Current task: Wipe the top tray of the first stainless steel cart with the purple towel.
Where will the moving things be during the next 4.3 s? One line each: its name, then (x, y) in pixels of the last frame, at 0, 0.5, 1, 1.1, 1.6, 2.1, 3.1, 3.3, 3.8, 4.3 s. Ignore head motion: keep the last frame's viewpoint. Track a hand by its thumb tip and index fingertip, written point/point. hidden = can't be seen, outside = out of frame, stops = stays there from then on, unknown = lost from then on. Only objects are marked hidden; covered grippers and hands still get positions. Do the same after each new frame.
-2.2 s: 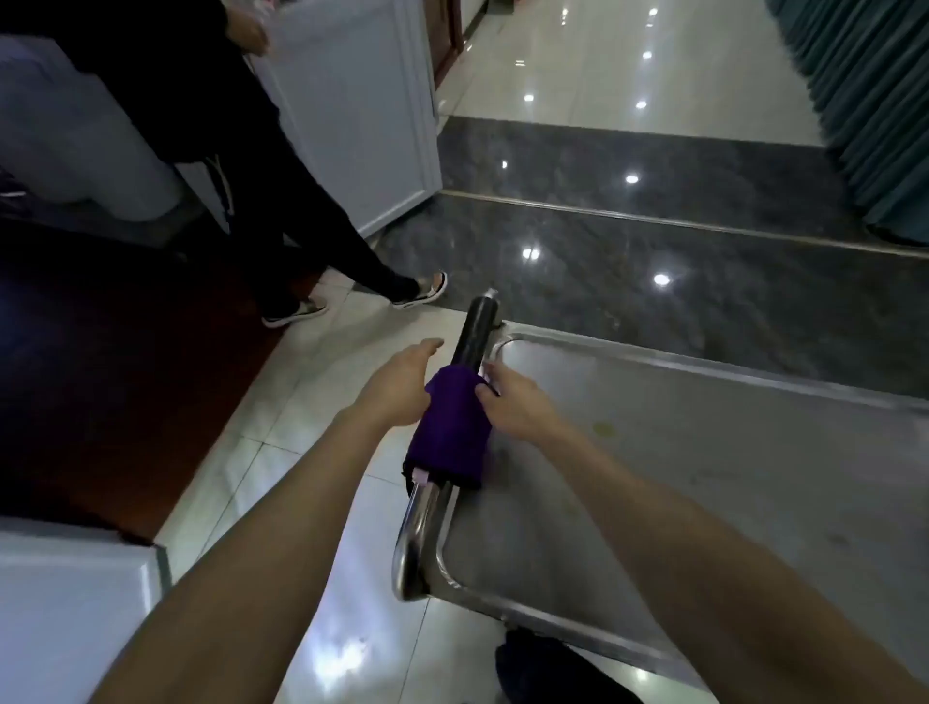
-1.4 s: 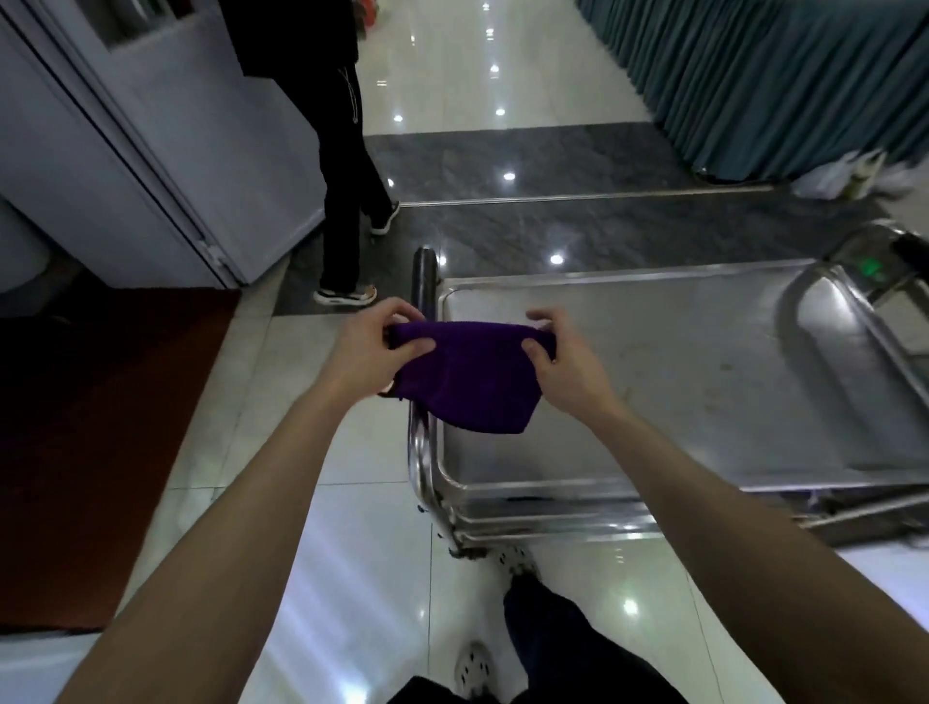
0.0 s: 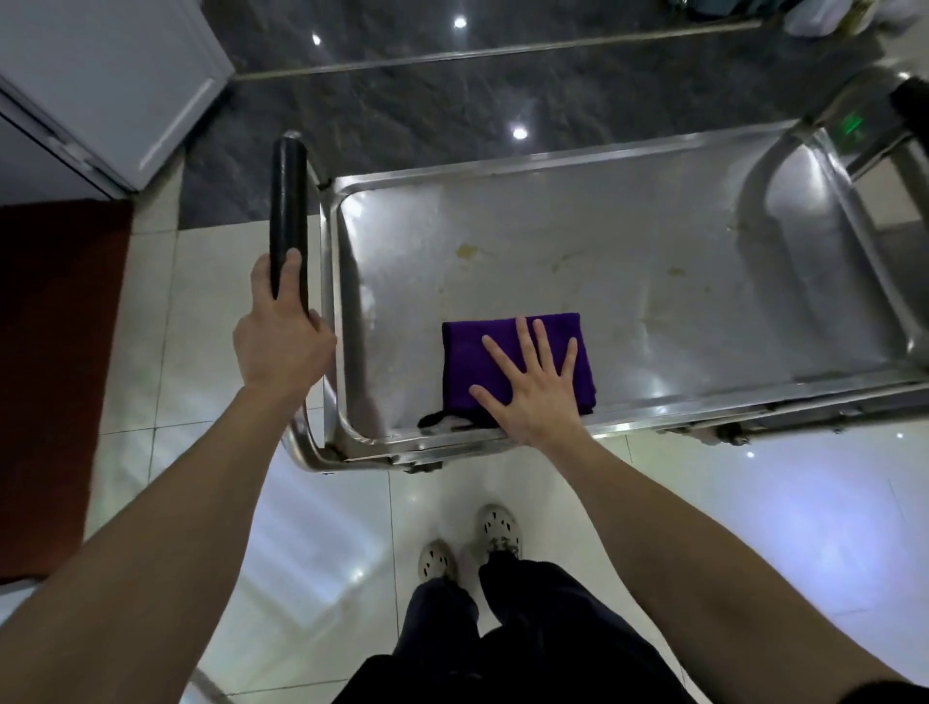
purple towel: (515, 369) (482, 202) (437, 375) (438, 375) (395, 206) (393, 359) (469, 214) (403, 204) (401, 354) (578, 350)
left hand: (317, 313)/(290, 252) (311, 319)/(288, 256) (314, 314)/(287, 250) (316, 314)/(288, 249) (312, 313)/(285, 249) (308, 303)/(281, 240) (304, 312)/(279, 246) (295, 305)/(270, 238) (294, 292)/(263, 231) (356, 317)/(364, 283)
right hand: (477, 385)/(496, 333) (437, 212)/(460, 181) (396, 405)/(406, 350) (400, 407)/(405, 354) (354, 221)/(369, 188) (356, 385)/(362, 339) (428, 226)/(443, 191) (359, 219)/(376, 187) (371, 389)/(368, 343) (545, 374)/(547, 328)

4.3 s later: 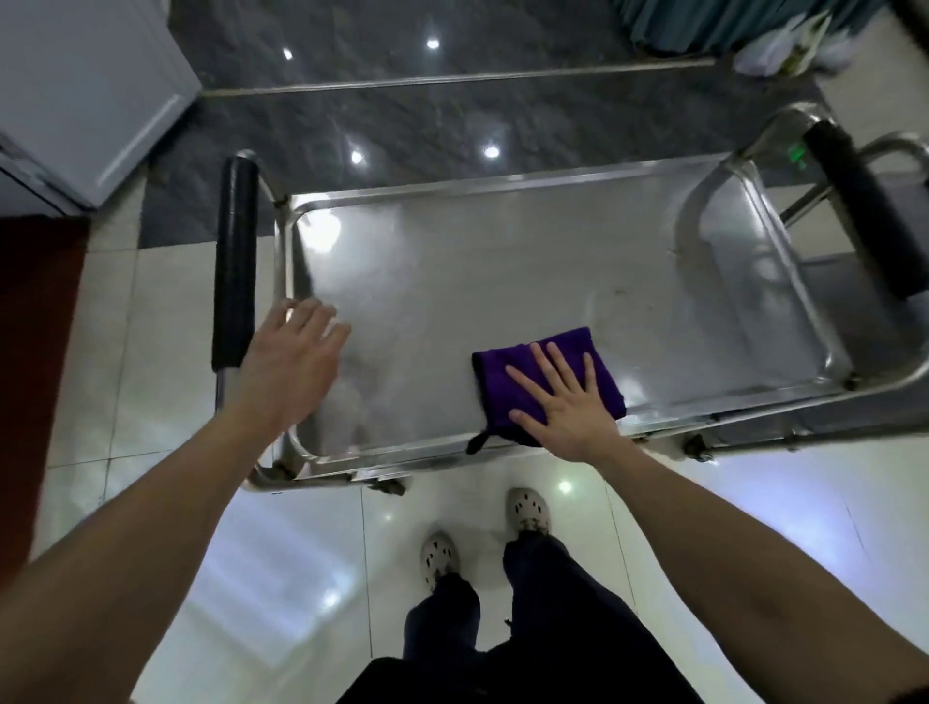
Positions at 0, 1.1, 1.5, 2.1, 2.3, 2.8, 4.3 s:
purple towel: (547, 385) (522, 217) (578, 366) (687, 363) (703, 337) (635, 210) (709, 350)
left hand: (325, 356)/(332, 322) (472, 378)/(474, 279) (472, 375)/(478, 279) (608, 368)/(587, 275) (607, 369)/(580, 275) (597, 364)/(575, 269) (597, 366)/(580, 270)
right hand: (516, 409)/(517, 362) (491, 232)/(494, 201) (558, 402)/(543, 358) (659, 393)/(652, 348) (699, 372)/(668, 335) (606, 226)/(605, 197) (682, 376)/(677, 332)

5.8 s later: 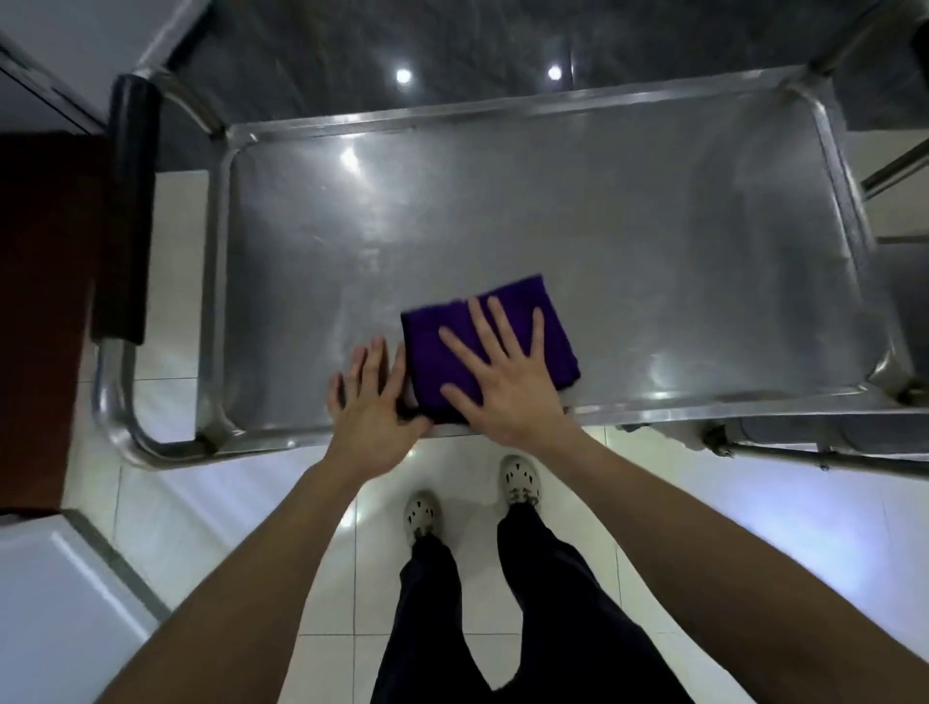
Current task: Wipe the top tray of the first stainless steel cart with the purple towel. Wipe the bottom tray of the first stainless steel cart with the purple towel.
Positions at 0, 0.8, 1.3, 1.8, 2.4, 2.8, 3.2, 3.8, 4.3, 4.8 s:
purple towel: (486, 348) (377, 175) (390, 366) (288, 316) (276, 308) (284, 399) (287, 454) (362, 502) (372, 415) (382, 405)
left hand: (436, 407)/(403, 338) (327, 432)/(287, 324) (253, 390)/(266, 362) (126, 328)/(62, 265) (129, 314)/(63, 249) (230, 374)/(241, 327) (230, 455)/(220, 441) (323, 484)/(306, 468) (341, 422)/(334, 409) (266, 404)/(277, 426)
right hand: (447, 383)/(452, 327) (319, 191)/(346, 151) (345, 393)/(359, 337) (237, 348)/(252, 294) (218, 347)/(237, 294) (304, 352)/(301, 308) (346, 444)/(341, 426) (418, 481)/(415, 480) (383, 404)/(404, 377) (345, 420)/(354, 383)

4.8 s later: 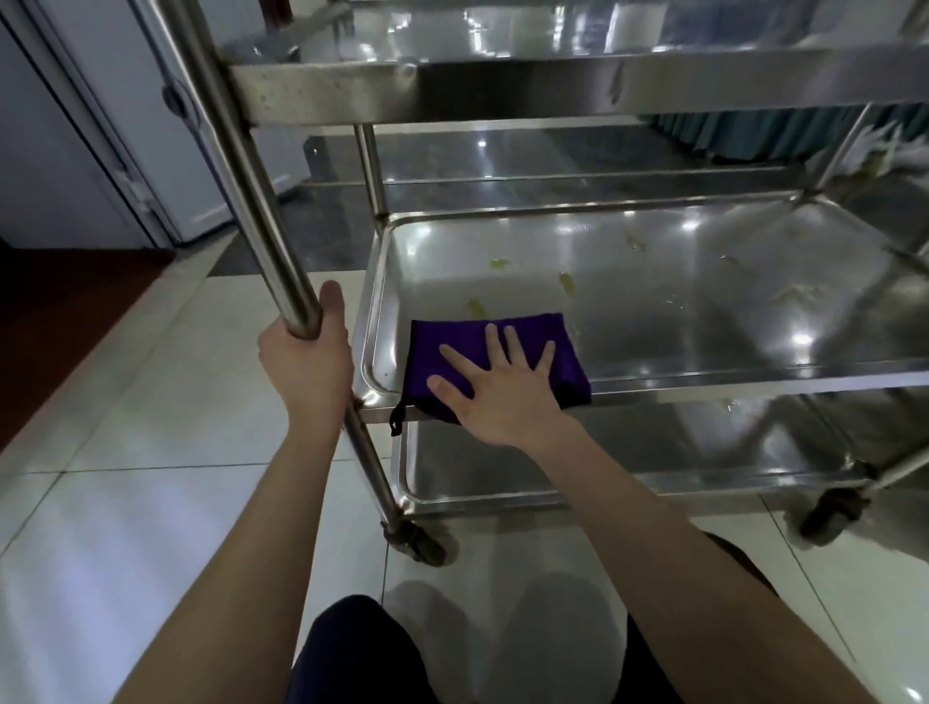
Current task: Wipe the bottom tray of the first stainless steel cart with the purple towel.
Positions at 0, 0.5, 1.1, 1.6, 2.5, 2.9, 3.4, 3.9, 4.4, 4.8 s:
purple towel: (493, 366) (448, 308) (631, 324) (435, 333) (633, 340) (698, 321) (622, 331) (684, 327) (668, 324) (872, 312)
left hand: (330, 283)/(333, 337) (325, 298)/(327, 347) (327, 288)/(328, 335) (321, 294)/(320, 336) (492, 329)/(464, 310) (504, 330)/(474, 314) (481, 321)/(477, 322) (492, 325)/(478, 336) (565, 311)/(550, 310) (568, 316)/(546, 325)
right hand: (435, 379)/(447, 342) (391, 324)/(407, 292) (577, 327)/(589, 300) (384, 352)/(393, 318) (588, 354)/(589, 314) (641, 316)/(652, 285) (595, 337)/(586, 307) (640, 329)/(643, 296) (628, 331)/(625, 299) (828, 308)/(820, 282)

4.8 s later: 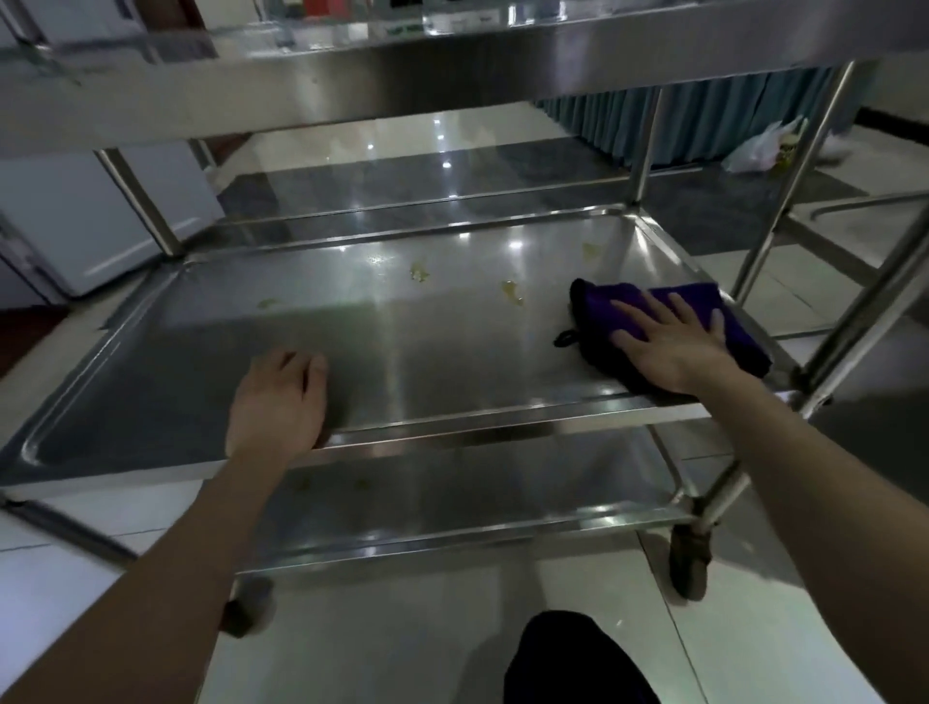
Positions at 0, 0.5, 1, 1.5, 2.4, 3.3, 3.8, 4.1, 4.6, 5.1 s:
purple towel: (663, 332) (469, 334) (551, 308) (593, 309) (676, 315) (506, 368) (391, 443) (256, 565) (82, 636) hidden
left hand: (309, 369)/(307, 377) (312, 358)/(316, 369) (323, 362)/(317, 375) (314, 358)/(318, 368) (331, 363)/(326, 364) (309, 344)/(299, 365) (263, 513)/(261, 489) (139, 660)/(140, 627) outside unknown
right hand: (615, 332)/(619, 302) (421, 345)/(427, 310) (497, 311)/(519, 282) (557, 314)/(554, 287) (632, 314)/(633, 289) (463, 405)/(460, 363) (388, 489)/(351, 445) (258, 605)/(214, 562) (51, 664)/(50, 615) unknown

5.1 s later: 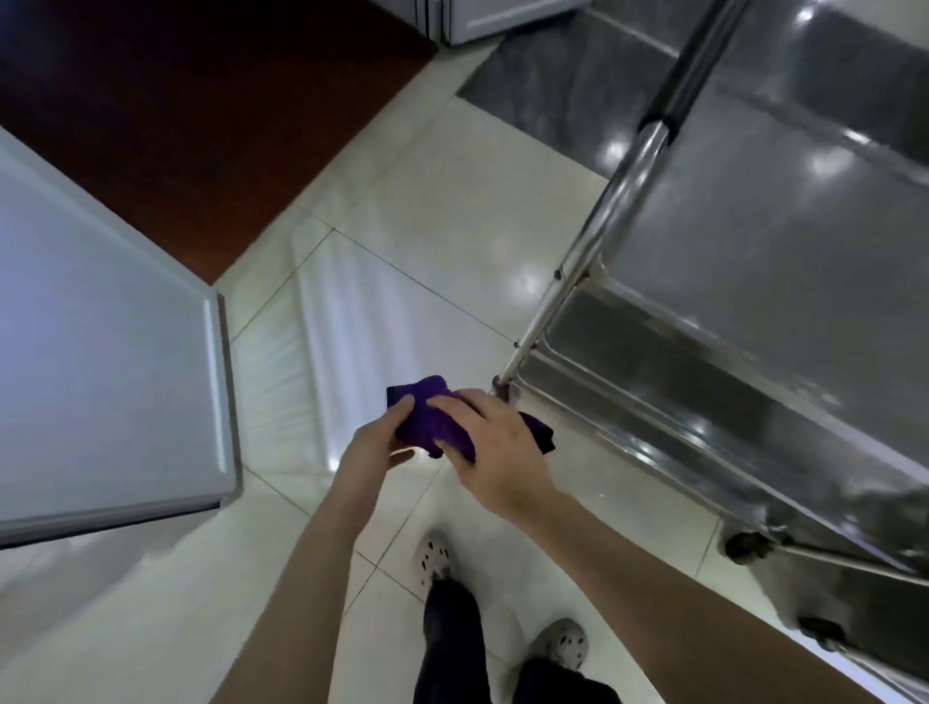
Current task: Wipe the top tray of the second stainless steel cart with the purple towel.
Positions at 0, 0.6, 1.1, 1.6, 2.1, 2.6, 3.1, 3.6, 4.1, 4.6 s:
purple towel: (457, 418) (337, 113) outside outside outside (855, 10) (903, 89) outside outside (863, 309)
left hand: (410, 400)/(427, 414) (305, 89)/(320, 84) outside outside outside outside outside outside outside (905, 341)/(903, 354)
right hand: (445, 439)/(440, 397) (417, 161)/(446, 109) outside outside outside (867, 19)/(891, 10) (906, 100)/outside outside outside (836, 292)/(845, 299)

